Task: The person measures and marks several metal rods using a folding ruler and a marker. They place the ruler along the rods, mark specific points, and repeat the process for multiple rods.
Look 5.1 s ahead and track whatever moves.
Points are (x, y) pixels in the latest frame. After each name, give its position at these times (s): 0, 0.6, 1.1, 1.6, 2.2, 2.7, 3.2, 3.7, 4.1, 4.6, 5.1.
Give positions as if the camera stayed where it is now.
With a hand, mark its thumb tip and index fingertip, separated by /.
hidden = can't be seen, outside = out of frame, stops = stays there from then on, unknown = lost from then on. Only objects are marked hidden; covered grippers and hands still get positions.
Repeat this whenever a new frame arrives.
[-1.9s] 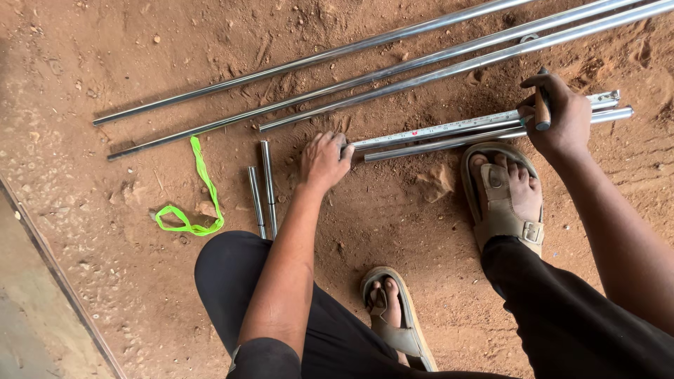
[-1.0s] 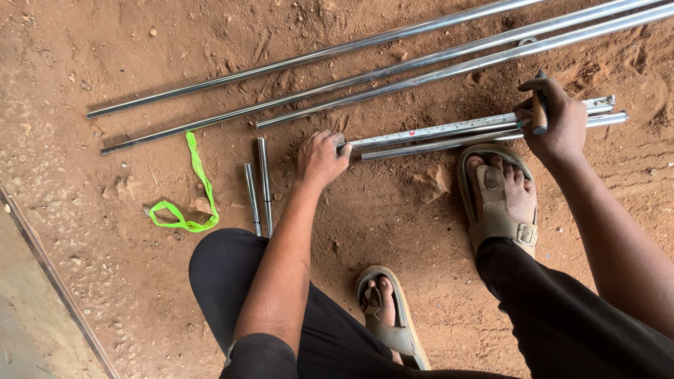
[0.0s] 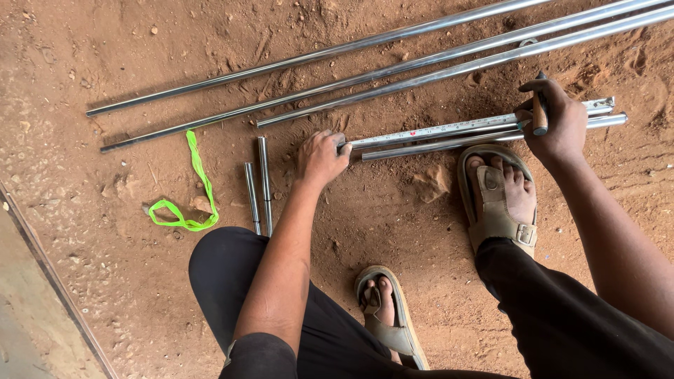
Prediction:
blue tape measure with white blade: (451, 128) (450, 127) (448, 128) (447, 128) (447, 129) (447, 128) (453, 126) (471, 128) (470, 126) (472, 127) (449, 134)
black and orange marker: (539, 107) (539, 106) (540, 105) (541, 106) (542, 106) (541, 105) (540, 106) (539, 108) (543, 110) (526, 136) (480, 127)
left hand: (348, 148)/(341, 137) (349, 148)/(342, 137) (342, 150)/(343, 140) (345, 151)/(342, 141) (349, 151)/(344, 144) (350, 152)/(343, 143) (359, 149)/(348, 135) (391, 146)/(385, 133) (385, 145)/(390, 131) (386, 144)/(393, 137) (384, 145)/(389, 141)
right hand: (524, 113)/(524, 92) (526, 108)/(525, 89) (526, 106)/(525, 88) (528, 106)/(527, 89) (530, 107)/(528, 92) (528, 110)/(527, 89) (527, 105)/(526, 85) (525, 110)/(524, 90) (535, 105)/(524, 85) (499, 139)/(499, 124) (481, 139)/(463, 119)

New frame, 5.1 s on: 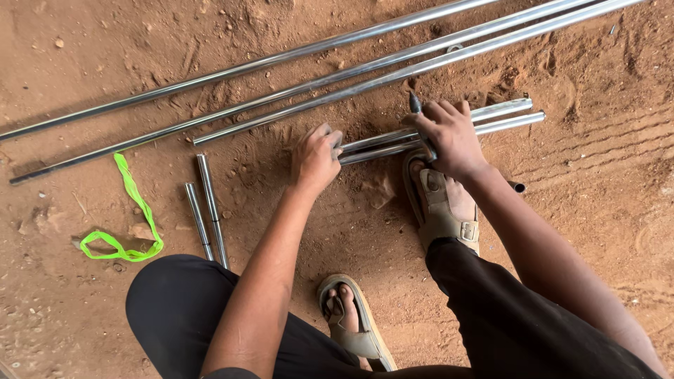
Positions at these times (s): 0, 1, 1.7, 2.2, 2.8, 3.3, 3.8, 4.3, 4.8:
blue tape measure with white blade: (395, 135) (404, 133) (423, 128) (423, 127) (422, 127) (422, 127) (422, 127) (422, 126) (420, 119)
black and orange marker: (422, 126) (438, 121) (458, 144) (438, 150) (437, 149) (437, 148) (436, 149) (437, 149) (482, 131)
left hand: (335, 149)/(339, 144) (344, 149)/(340, 148) (343, 148)/(346, 141) (341, 146)/(345, 142) (342, 147)/(344, 142) (341, 147)/(345, 142) (341, 147)/(344, 142) (342, 146)/(345, 140) (342, 139)/(346, 132)
right hand: (425, 138)/(406, 120) (431, 122)/(421, 113) (440, 147)/(438, 129) (423, 155)/(420, 136) (423, 157)/(421, 133) (422, 157)/(420, 133) (422, 157)/(421, 133) (422, 156)/(421, 134) (465, 134)/(465, 123)

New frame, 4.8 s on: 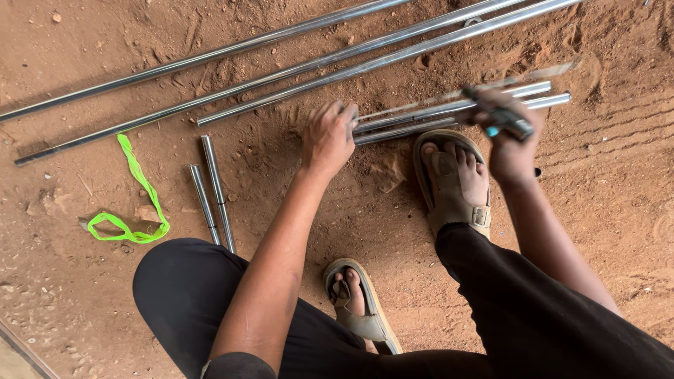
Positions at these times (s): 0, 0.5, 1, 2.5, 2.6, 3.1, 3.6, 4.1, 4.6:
blue tape measure with white blade: (432, 100) (338, 136) (415, 175) (434, 131) (434, 129) (435, 123) (433, 119) (426, 124) (498, 122)
black and orange marker: (499, 113) (572, 83) (443, 107) (562, 86) (558, 83) (550, 77) (545, 71) (525, 83) (565, 105)
left hand: (350, 121)/(354, 114) (341, 113)/(344, 122) (395, 136)/(414, 131) (328, 133)/(336, 139) (327, 134)/(334, 139) (330, 131)/(337, 139) (331, 132)/(336, 138) (330, 124)/(337, 132) (397, 124)/(390, 122)
right hand: (481, 115)/(481, 103) (554, 74)/(558, 67) (400, 154)/(428, 98) (553, 107)/(545, 88) (552, 108)/(541, 89) (548, 102)/(537, 86) (543, 92)/(535, 81) (513, 98)/(509, 86) (522, 129)/(547, 101)

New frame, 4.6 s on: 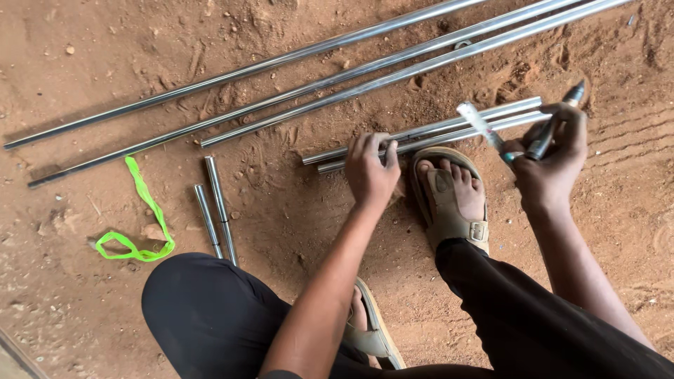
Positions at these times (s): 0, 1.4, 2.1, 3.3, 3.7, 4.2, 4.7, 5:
blue tape measure with white blade: (493, 137) (458, 148) (443, 161) (448, 121) (442, 125) stops
black and orange marker: (557, 120) (521, 144) (497, 125) (552, 66) (548, 102) (465, 139) (459, 141) (459, 142)
left hand: (394, 139)/(388, 139) (465, 160)/(470, 157) (406, 171)/(415, 170) (374, 140)/(369, 124) stops
right hand: (517, 143)/(540, 117) (475, 160)/(512, 132) (477, 153)/(480, 125) (549, 91)/(540, 67) (527, 105)/(538, 72) (455, 146)/(457, 134) (448, 150)/(450, 133) (447, 150)/(449, 134)

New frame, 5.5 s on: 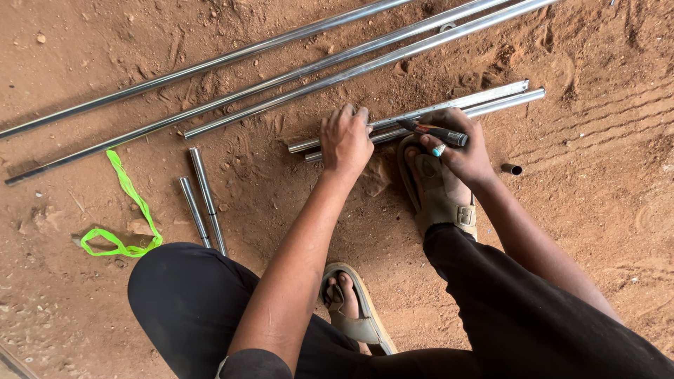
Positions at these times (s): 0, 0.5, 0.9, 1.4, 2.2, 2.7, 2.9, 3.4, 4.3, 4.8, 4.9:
blue tape measure with white blade: (429, 111) (429, 110) (428, 110) (428, 110) (429, 110) (424, 112) (437, 87) (374, 138) (380, 143) (392, 137) (394, 133)
black and orange marker: (434, 132) (431, 132) (431, 131) (431, 132) (430, 131) (459, 124) (495, 113) (488, 104) (497, 97) (499, 75) (500, 67)
left hand: (364, 127)/(362, 116) (364, 126)/(361, 115) (364, 127)/(360, 110) (362, 126)/(361, 110) (364, 128)/(361, 113) (363, 125)/(362, 118) (371, 116)/(374, 113) (369, 118)/(384, 127) (280, 134)/(284, 134) (293, 149)/(293, 151) (296, 147)/(296, 150)
right hand: (423, 141)/(425, 123) (420, 142)/(421, 124) (419, 140)/(422, 124) (418, 140)/(421, 124) (419, 140)/(421, 125) (444, 128)/(440, 117) (491, 126)/(482, 108) (454, 120)/(466, 109) (462, 132)/(477, 116) (473, 110)/(479, 102) (474, 106)/(481, 93)

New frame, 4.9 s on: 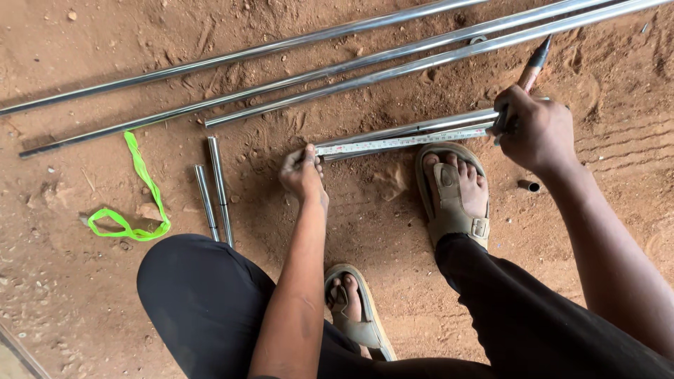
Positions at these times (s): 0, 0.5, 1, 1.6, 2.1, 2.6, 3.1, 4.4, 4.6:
blue tape measure with white blade: (411, 141) (410, 134) (409, 134) (407, 133) (411, 136) (518, 129) (515, 146) (467, 150) (460, 161)
black and orange marker: (523, 85) (510, 74) (509, 74) (507, 74) (495, 86) (594, 119) (590, 141) (587, 126) (572, 132)
left hand: (311, 147)/(310, 149) (311, 143)/(311, 144) (311, 144)/(310, 143) (310, 143)/(310, 146) (334, 135)/(336, 140) (414, 132)/(408, 117) (416, 128)/(416, 127) (416, 163)/(421, 162) (410, 164)/(408, 167)
right hand: (494, 122)/(502, 109) (490, 112)/(494, 98) (493, 113)/(493, 100) (495, 108)/(492, 99) (474, 120)/(481, 108) (541, 139)/(570, 126) (532, 159)/(561, 144) (515, 131)/(543, 128) (514, 148)/(532, 142)

